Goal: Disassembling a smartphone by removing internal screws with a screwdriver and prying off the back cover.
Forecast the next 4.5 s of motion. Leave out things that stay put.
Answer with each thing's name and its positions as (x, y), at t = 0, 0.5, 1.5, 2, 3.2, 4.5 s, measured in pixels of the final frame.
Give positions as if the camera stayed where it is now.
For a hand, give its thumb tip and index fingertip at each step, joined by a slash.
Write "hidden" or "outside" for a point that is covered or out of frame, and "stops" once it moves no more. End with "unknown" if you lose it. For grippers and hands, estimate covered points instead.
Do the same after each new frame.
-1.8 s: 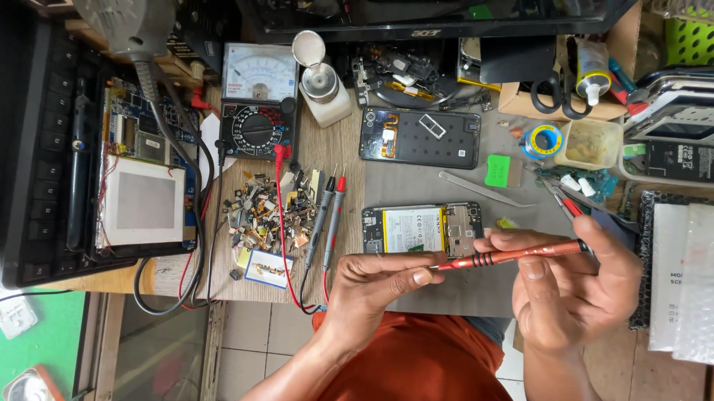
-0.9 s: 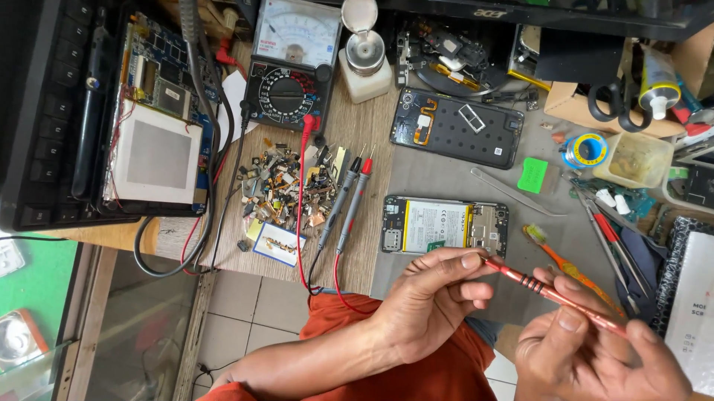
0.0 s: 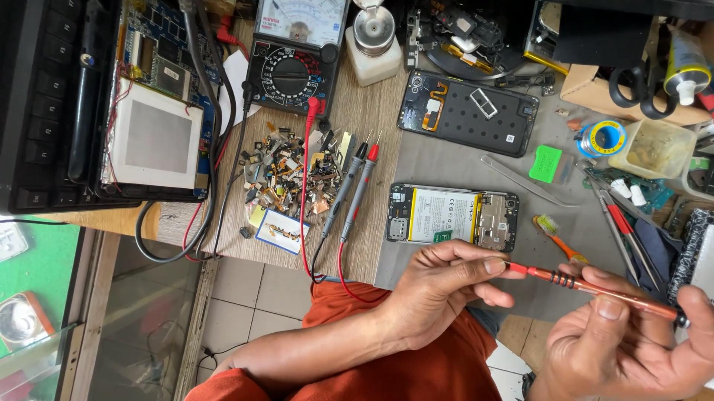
red precision screwdriver: (592, 288) (592, 285) (569, 220) (562, 219) (608, 296) (602, 284)
left hand: (492, 266)/(497, 261) (504, 284)/(515, 272) (494, 314)/(502, 255) (494, 316)/(502, 257) (513, 290)/(520, 276) (512, 284)/(514, 274)
right hand: (618, 294)/(684, 291) (621, 290)/(711, 288) (578, 219)/(614, 199) (565, 219)/(591, 197) (630, 309)/outside (628, 294)/(703, 263)

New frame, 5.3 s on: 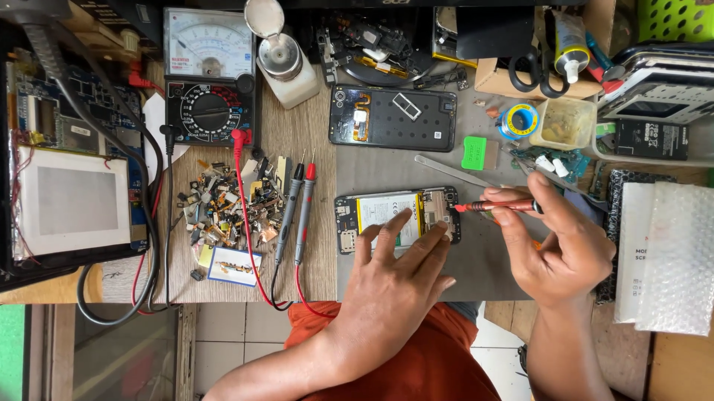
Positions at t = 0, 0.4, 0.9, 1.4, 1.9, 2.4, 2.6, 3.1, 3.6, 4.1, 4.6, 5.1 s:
red precision screwdriver: (499, 205) (491, 203) (478, 204) (458, 207) (458, 207) (460, 207) (478, 201) (475, 203) (472, 203) (468, 204) stops
left hand: (448, 279)/(446, 238) (449, 294)/(444, 237) stops
right hand: (507, 202)/(533, 179) (494, 200)/(516, 177) (477, 201)/(496, 180) (465, 201)/(487, 184) (470, 201)/(489, 186) (474, 203)/(487, 186) (501, 198)/(494, 165) (484, 205)/(485, 180) (479, 205)/(484, 185) (487, 199)/(489, 187) (480, 207)/(477, 193) (484, 208)/(490, 191)

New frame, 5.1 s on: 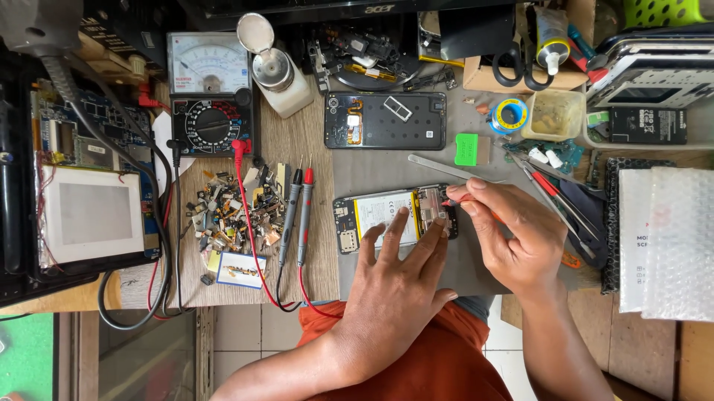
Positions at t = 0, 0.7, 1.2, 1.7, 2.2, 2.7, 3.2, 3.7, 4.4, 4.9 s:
red precision screwdriver: (454, 202) hidden (661, 216) (537, 98) stops
opened smartphone body with exposed battery: (396, 218) (396, 218) (400, 219) (405, 226) (399, 232) (329, 183) (349, 180) (334, 180) (322, 188) (372, 189)
black phone back cover: (385, 120) (385, 120) (385, 120) (385, 120) (385, 120) (385, 120) (385, 120) (385, 120) (422, 113) (452, 184)
small silver SIM tray: (397, 108) (397, 108) (397, 108) (398, 109) (397, 106) (395, 108) (393, 145) (391, 189) (391, 189) hidden
left hand: (450, 294)/(444, 232) (451, 301)/(445, 245) (397, 254)/(396, 198) (397, 253)/(389, 200) (397, 248)/(382, 223) (330, 187)/(310, 182) (351, 186)/(329, 169) (337, 179)/(312, 165) (323, 191)/(292, 177) (364, 193)/(353, 175)
right hand: (469, 201)/(472, 185) (476, 218)/(475, 195) (510, 186)/(497, 167) (404, 125)/(417, 106) (400, 121)/(411, 109) (401, 117)/(409, 108) (401, 133)/(404, 135) (401, 170)/(409, 151) (447, 129)/(446, 122) (496, 192)/(483, 175)

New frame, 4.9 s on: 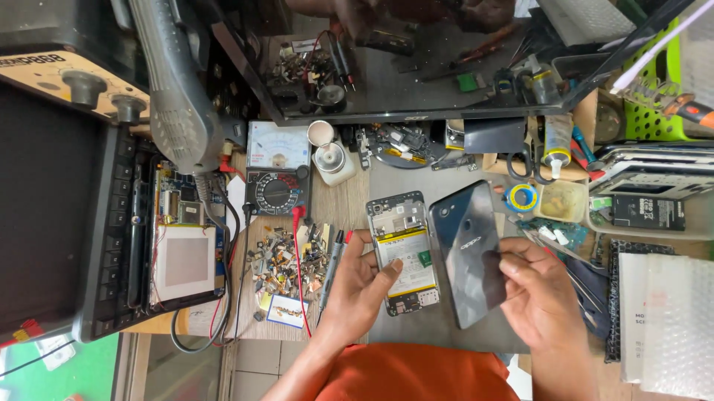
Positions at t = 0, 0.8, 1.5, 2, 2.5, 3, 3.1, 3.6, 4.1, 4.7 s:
opened smartphone body with exposed battery: (403, 254) (427, 259) (425, 261) (429, 259) (430, 258) (430, 259) (429, 258) (429, 259) (442, 267) (449, 271)
black phone back cover: (470, 253) (462, 266) (456, 267) (463, 269) (458, 261) (458, 261) (458, 263) (460, 266) (477, 285) (483, 291)
left hand: (398, 263)/(390, 245) (435, 265)/(425, 241) (423, 254)/(417, 256) (426, 254)/(416, 253) (424, 255)/(413, 253) (421, 260)/(412, 255) (420, 260)/(410, 255) (418, 260)/(410, 259) (427, 281)/(423, 258) (431, 287)/(430, 266)
right hand: (507, 264)/(496, 249) (490, 270)/(476, 244) (480, 270)/(472, 244) (455, 303)/(473, 230) (452, 302)/(470, 236) (444, 311)/(472, 243) (445, 313)/(473, 246) (446, 319)/(474, 251) (458, 338)/(489, 267) (464, 344)/(486, 266)

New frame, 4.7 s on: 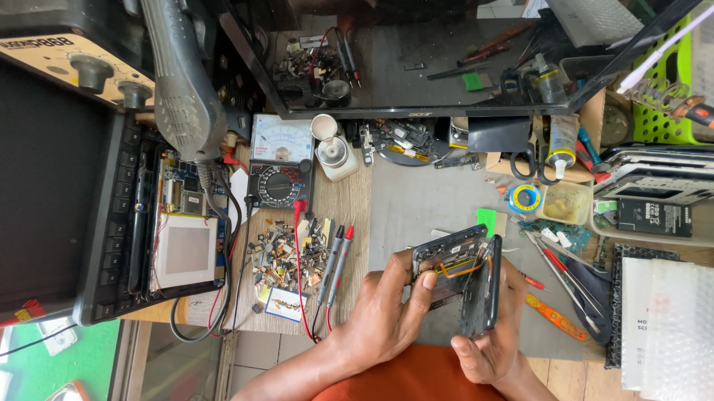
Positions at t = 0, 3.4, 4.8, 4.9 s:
opened smartphone body with exposed battery: (447, 267) (465, 289) (460, 284) (460, 284)
black phone back cover: (481, 287) (502, 338) (500, 316) (500, 316)
left hand: (429, 282)/(429, 262) (434, 301)/(444, 284) (432, 290)/(445, 277) (432, 289)/(443, 278)
right hand: (460, 341)/(485, 263) outside/(488, 375) (473, 363)/(502, 303) (473, 363)/(498, 306)

